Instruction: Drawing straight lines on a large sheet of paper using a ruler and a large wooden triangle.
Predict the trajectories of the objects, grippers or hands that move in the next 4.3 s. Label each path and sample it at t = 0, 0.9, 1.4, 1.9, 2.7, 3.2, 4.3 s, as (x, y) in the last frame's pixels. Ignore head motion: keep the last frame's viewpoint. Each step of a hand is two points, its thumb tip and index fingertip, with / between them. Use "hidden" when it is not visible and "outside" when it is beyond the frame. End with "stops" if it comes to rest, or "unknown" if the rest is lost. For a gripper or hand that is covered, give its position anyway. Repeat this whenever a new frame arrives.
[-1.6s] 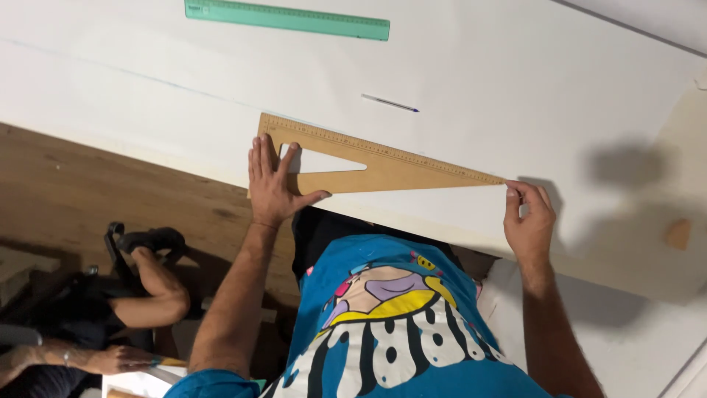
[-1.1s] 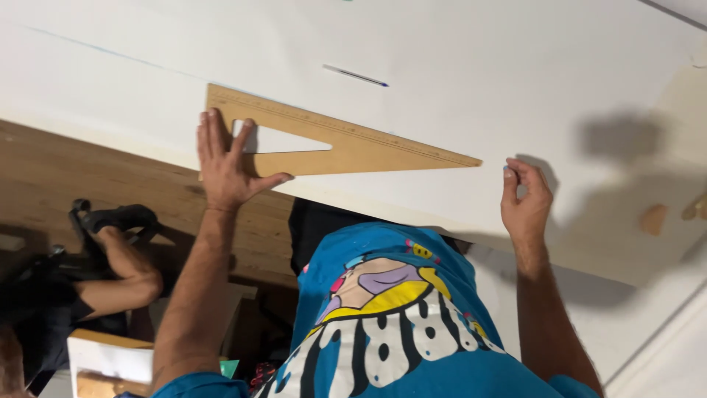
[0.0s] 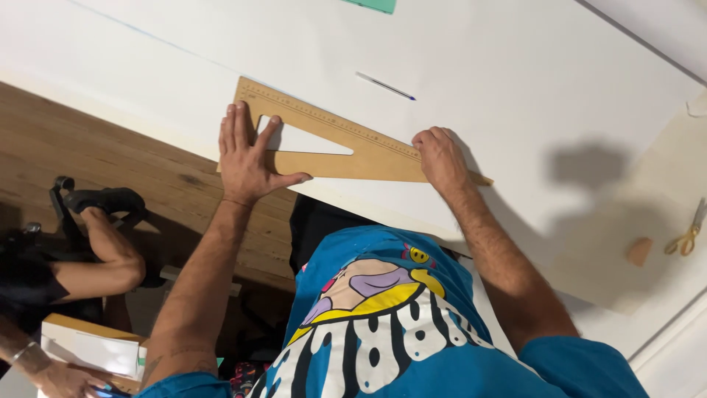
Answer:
large wooden triangle ruler: (357, 154) (356, 155) (388, 174) (457, 203) (490, 210) (489, 211) (483, 221)
left hand: (310, 179)/(278, 117) (298, 164)/(272, 116) (345, 183)/(289, 124) (419, 217)/(378, 160) (449, 229)/(410, 175) (453, 231)/(409, 175) (448, 229)/(404, 179)
right hand: (418, 146)/(417, 144) (252, 181)/(248, 177) (485, 226)/(484, 222) (517, 244)/(517, 243) (550, 251)/(548, 248) (550, 253)/(548, 250) (406, 144)/(404, 143)

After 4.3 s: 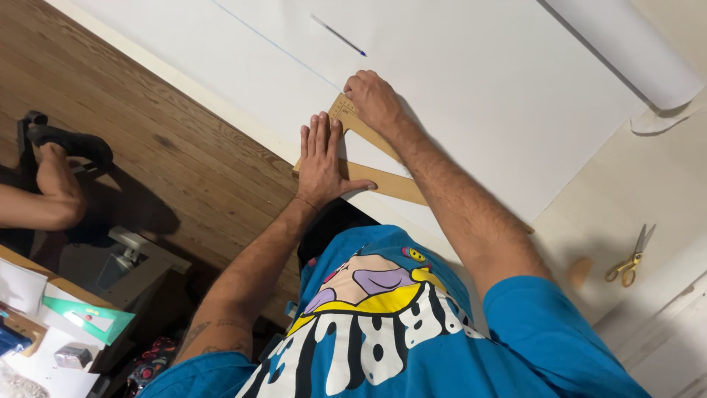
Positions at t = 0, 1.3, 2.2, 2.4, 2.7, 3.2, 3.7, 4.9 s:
large wooden triangle ruler: (411, 182) (431, 189) (449, 198) (450, 197) (451, 197) (451, 198) (450, 197) (437, 193)
left hand: (376, 188)/(336, 120) (381, 192)/(350, 121) (403, 202)/(368, 138) (405, 203)/(370, 139) (404, 203)/(370, 138) (404, 201)/(369, 137) (404, 201)/(368, 137) (255, 237)/(204, 226)
right hand: (351, 95)/(349, 94) (549, 274)/(550, 272) (525, 220)/(526, 218) (525, 222)/(525, 219) (525, 220)/(526, 217) (526, 222)/(526, 219) (488, 200)/(488, 197) (412, 177)/(410, 172)

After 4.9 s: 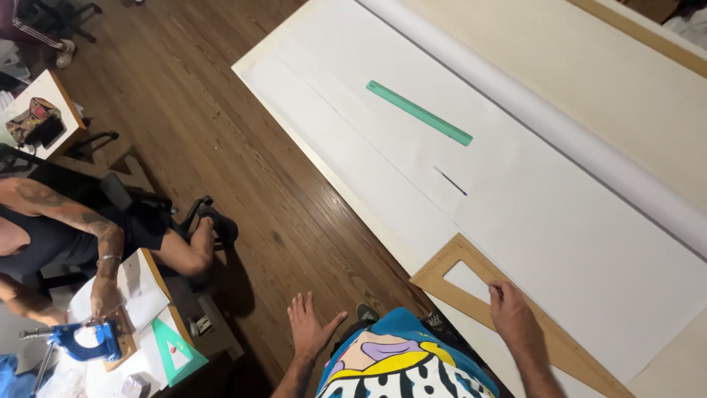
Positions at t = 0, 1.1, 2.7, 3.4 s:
large wooden triangle ruler: (514, 310) (498, 318) (511, 318) outside
left hand: (345, 314)/(308, 293) (288, 297)/(276, 285) outside outside
right hand: (492, 291)/(490, 289) (435, 338)/(428, 332) (498, 338)/(515, 318) outside

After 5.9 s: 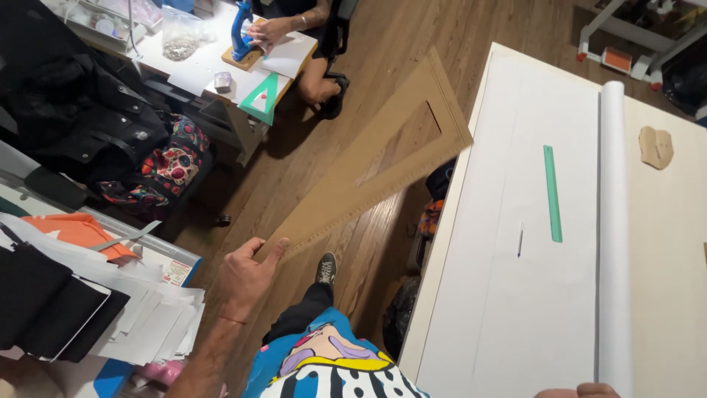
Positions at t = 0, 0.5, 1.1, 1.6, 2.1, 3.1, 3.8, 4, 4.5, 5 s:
large wooden triangle ruler: (365, 179) (374, 188) (334, 168) (397, 252) (514, 259) (482, 163) (477, 120) (477, 113) (485, 58) (505, 1)
left hand: (285, 241)/(269, 255) (286, 241)/(267, 256) (282, 239)/(264, 244) (319, 273)/(303, 265) (394, 284)/(410, 261) (402, 120)/(406, 113) (471, 47)/(469, 47) (477, 43)/(474, 44) (496, 18)/(486, 25) outside

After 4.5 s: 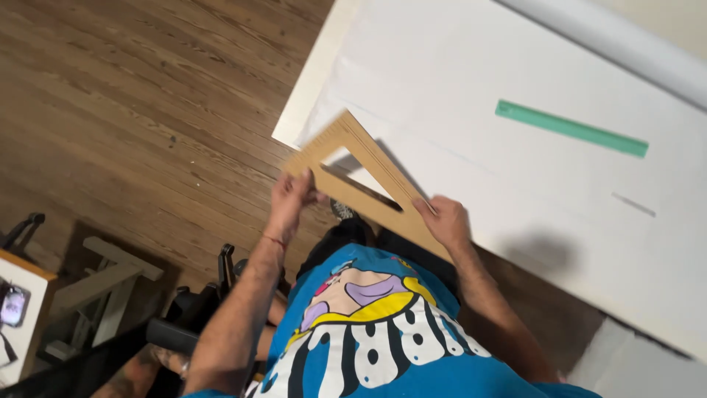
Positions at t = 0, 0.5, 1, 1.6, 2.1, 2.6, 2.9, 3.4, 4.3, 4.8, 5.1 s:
large wooden triangle ruler: (402, 212) (303, 172) (335, 161) (398, 175) stops
left hand: (309, 168)/(306, 174) (290, 59)/(290, 43) (219, 77)/(211, 68) (306, 172)/(307, 179) (304, 174)/(299, 181) (347, 168)/(333, 133) (356, 174)/(339, 129) (356, 174)/(344, 130) stops
right hand: (417, 199)/(434, 218) (315, 193)/(328, 209) (367, 168)/(368, 168) (413, 161)/(431, 154) (413, 177)/(431, 168) (412, 177)/(430, 169) (419, 176)/(430, 168) (426, 171)/(429, 167) (440, 171)/(437, 169) (437, 174)/(437, 169) (435, 173)/(437, 170)

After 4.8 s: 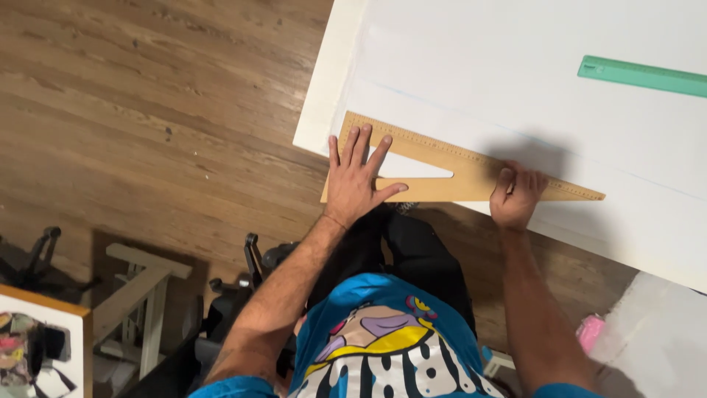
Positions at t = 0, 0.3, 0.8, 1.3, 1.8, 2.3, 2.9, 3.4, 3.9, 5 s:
small blue chalk piece: hidden hidden hidden hidden (488, 122) (473, 128) (455, 133) (448, 129) (442, 133) (451, 135)
right hand: (507, 168)/(506, 162) (503, 167)/(507, 163) (553, 165)/(549, 148) (525, 120)/(519, 121) (486, 126)/(491, 118) (474, 130)/(477, 123) (457, 136)/(458, 128) (453, 130)/(450, 125) (450, 136)/(444, 130) (451, 138)/(450, 129)

